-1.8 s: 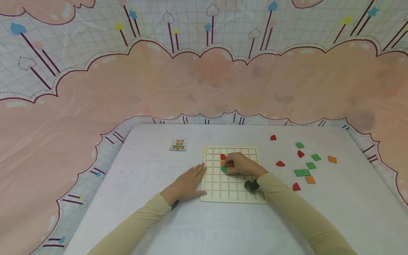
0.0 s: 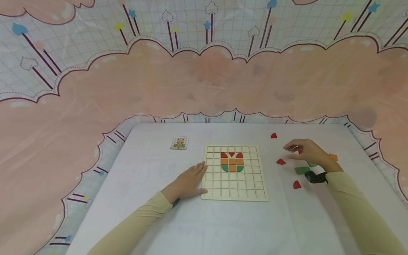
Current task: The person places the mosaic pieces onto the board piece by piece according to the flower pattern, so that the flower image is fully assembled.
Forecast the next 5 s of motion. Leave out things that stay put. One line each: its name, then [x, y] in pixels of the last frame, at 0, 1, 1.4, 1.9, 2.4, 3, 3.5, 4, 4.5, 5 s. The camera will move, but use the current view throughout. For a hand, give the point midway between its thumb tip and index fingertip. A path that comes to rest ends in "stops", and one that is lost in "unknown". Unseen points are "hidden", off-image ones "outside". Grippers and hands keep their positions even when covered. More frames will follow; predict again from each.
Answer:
green square tile: [312, 164] [312, 164] [312, 164] [311, 163] [308, 162] [274, 158] [248, 167] [235, 174] stops
right hand: [281, 154] [300, 163] [306, 165] [307, 165] [303, 164] [270, 160] [244, 168] [231, 176] stops

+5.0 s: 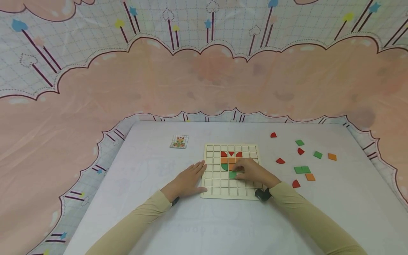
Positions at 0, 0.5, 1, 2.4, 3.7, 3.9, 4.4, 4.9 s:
red quarter-circle tile: [280, 161] [280, 161] [280, 161] [280, 161] [270, 161] stops
right hand: [229, 176] [229, 176] [237, 169] [277, 159] [264, 162] stops

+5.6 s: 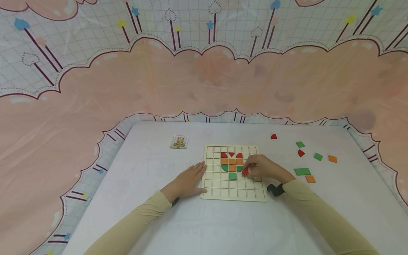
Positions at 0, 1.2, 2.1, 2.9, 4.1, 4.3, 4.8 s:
right hand: [241, 173] [237, 178] [263, 145] [269, 138] [267, 145] stops

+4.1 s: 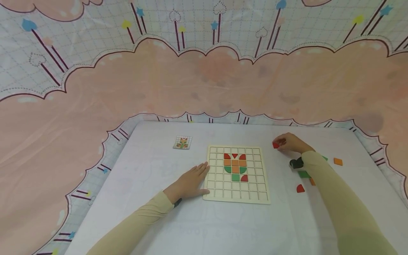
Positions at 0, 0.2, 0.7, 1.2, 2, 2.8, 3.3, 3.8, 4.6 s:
red quarter-circle tile: [276, 145] [276, 145] [275, 145] [275, 145] [254, 158] [230, 175] [226, 177] stops
right hand: [271, 146] [271, 147] [271, 147] [271, 147] [250, 160] [226, 177] [223, 178] [226, 180] [222, 178]

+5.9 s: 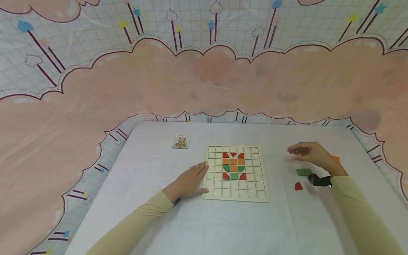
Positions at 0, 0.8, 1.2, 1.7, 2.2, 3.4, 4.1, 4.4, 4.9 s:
green square tile: [321, 157] [321, 157] [321, 157] [322, 157] [321, 157] [291, 151] [264, 166] [257, 173] [252, 176]
right hand: [285, 154] [305, 149] [310, 154] [315, 158] [315, 159] [287, 152] [259, 167] [252, 173] [247, 177]

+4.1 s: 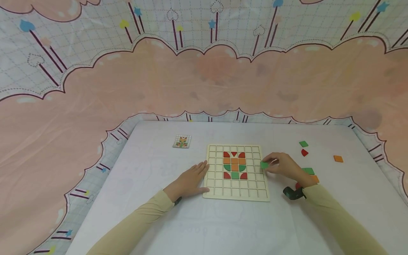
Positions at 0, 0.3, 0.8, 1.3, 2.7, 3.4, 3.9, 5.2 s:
green square tile: [265, 165] [258, 172] [253, 175] stops
right hand: [260, 166] [252, 173] [248, 176] [247, 176] [297, 165] [307, 170] [303, 172] [303, 168]

